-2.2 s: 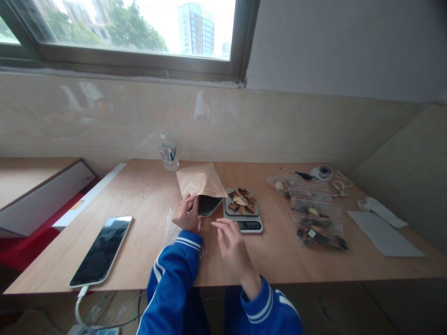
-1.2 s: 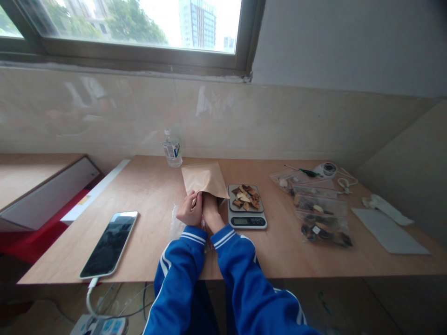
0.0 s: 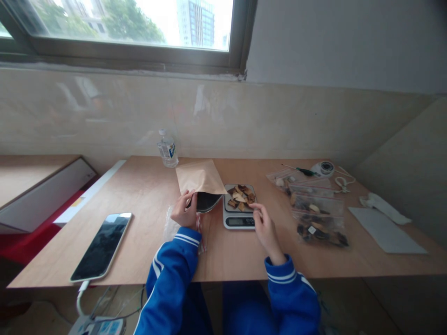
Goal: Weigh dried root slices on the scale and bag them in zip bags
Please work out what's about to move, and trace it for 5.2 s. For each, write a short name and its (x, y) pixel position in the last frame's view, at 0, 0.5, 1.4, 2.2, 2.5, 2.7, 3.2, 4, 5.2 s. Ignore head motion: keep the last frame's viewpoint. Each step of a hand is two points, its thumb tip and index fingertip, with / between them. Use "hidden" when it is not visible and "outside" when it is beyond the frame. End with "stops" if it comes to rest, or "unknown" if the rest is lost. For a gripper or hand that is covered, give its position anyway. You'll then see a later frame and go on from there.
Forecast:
pale dried root slice: (248, 205) (249, 210) (236, 219) (241, 238) (250, 205) (242, 208) (242, 208) (244, 202) (244, 204)
left hand: (194, 195)/(193, 194) (193, 194)/(192, 193) (195, 194)/(193, 193) (196, 194)/(194, 192) (194, 194)/(193, 192) (196, 194)/(194, 192) (196, 194)/(194, 192) (195, 193)/(194, 192) (184, 198)/(182, 188)
right hand: (255, 209)/(250, 205) (256, 212)/(252, 210) (268, 243)/(262, 230) (245, 235)/(238, 230) (253, 214)/(250, 204) (279, 241)/(272, 235) (259, 236)/(254, 227) (247, 209)/(244, 200) (280, 240)/(272, 239)

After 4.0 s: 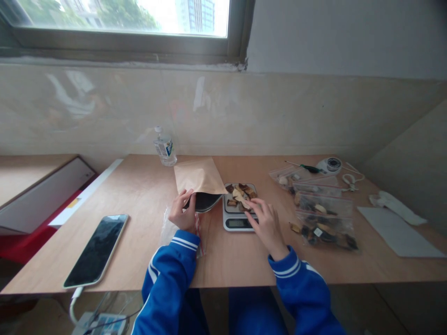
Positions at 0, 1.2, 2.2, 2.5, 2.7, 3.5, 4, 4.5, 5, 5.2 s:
brown kraft paper pouch: (200, 181) (192, 175) stops
clear zip bag with red seal: hidden hidden hidden hidden hidden (180, 230) (186, 240) (206, 239) (231, 242) (235, 243)
left hand: (192, 194)/(192, 193) (182, 199)/(180, 188) (180, 203)/(181, 195) (180, 203)/(181, 196) (180, 203)/(182, 195) (193, 232)/(191, 240) (212, 254)/(214, 260) (220, 258)/(216, 241) (224, 252)/(224, 252) (227, 252)/(229, 252)
right hand: (249, 210)/(245, 201) (284, 243)/(275, 242) (266, 222)/(262, 214) (234, 211)/(228, 211) (257, 231)/(250, 225) (271, 244)/(264, 241) (213, 257)/(211, 245) (227, 263)/(220, 261) (232, 256)/(229, 255) (233, 259)/(233, 258)

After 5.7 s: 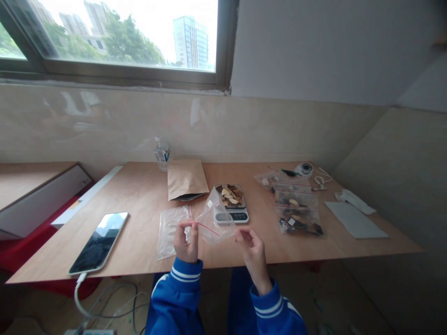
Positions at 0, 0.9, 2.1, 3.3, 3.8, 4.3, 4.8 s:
clear zip bag with red seal: (214, 221) (203, 213) (199, 213) (198, 210) stops
left hand: (193, 224)/(194, 225) (196, 210)/(198, 212) (191, 212)/(196, 214) (190, 212)/(194, 212) stops
right hand: (239, 231)/(236, 234) (236, 198)/(236, 194) (220, 198)/(219, 191) (211, 186)/(207, 187) (219, 190)/(216, 191) (224, 189)/(225, 180) (235, 187)/(232, 185)

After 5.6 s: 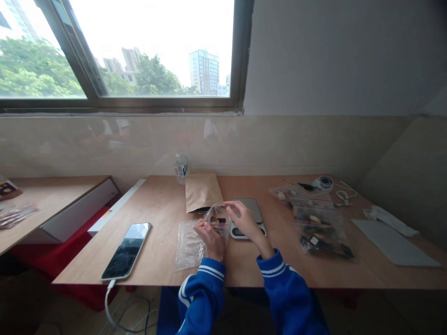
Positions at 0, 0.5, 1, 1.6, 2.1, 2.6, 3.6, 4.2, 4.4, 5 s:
clear zip bag with red seal: (217, 223) (225, 225) (251, 241) (249, 242) (254, 240) (260, 243) stops
pile of dried root slices: hidden (226, 226) (251, 245) (249, 248) (255, 246) (258, 248) stops
left hand: (204, 224)/(207, 224) (212, 230)/(217, 228) (230, 225)/(231, 227) (228, 223)/(229, 227) (231, 224)/(232, 226) (235, 226)/(235, 228) (238, 229)/(238, 229) (241, 230)/(240, 231) (241, 231)/(240, 231) (245, 232)/(244, 231)
right hand: (228, 209)/(223, 205) (233, 231)/(237, 216) (272, 232)/(261, 226) (272, 232)/(259, 229) (275, 234)/(273, 233) (284, 239)/(280, 238) (280, 238)/(278, 238) (274, 239)/(272, 235) (274, 239)/(271, 236) (269, 239)/(266, 236)

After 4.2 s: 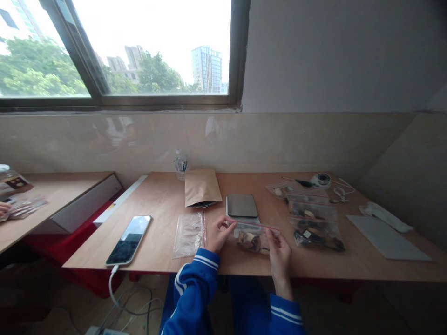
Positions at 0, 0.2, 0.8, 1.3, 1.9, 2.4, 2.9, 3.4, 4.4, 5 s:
clear zip bag with red seal: (254, 238) (253, 237) (251, 237) (251, 237) (250, 237) (245, 236) stops
right hand: (266, 231)/(265, 228) (267, 231)/(265, 229) (261, 231)/(259, 229) (261, 231)/(259, 229) (259, 232)/(260, 224) (242, 226)/(241, 219) (242, 223)/(241, 230) (246, 223)/(245, 230) (253, 227)/(248, 232) (263, 232)/(253, 233)

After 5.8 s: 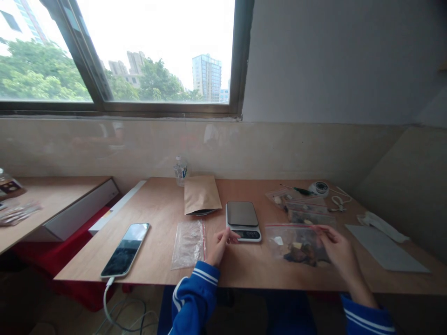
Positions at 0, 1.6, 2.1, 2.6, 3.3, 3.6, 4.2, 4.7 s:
brown kraft paper pouch: (202, 195) (207, 200) (210, 204) (211, 205) (208, 197) stops
clear zip bag with red seal: (297, 245) (311, 235) stops
pile of dried root slices: (302, 253) (311, 240) stops
small handful of dried root slices: hidden hidden hidden hidden (237, 215) (242, 207) (245, 211) (246, 213)
left hand: (229, 227)/(241, 238) (201, 207)/(202, 206) (205, 216)/(206, 211) (207, 217)/(207, 212) (200, 206)/(201, 200) (200, 207)/(201, 201) (198, 211)/(200, 206) (200, 211)/(201, 206)
right hand: (316, 226)/(312, 228) (209, 215)/(205, 213) unknown

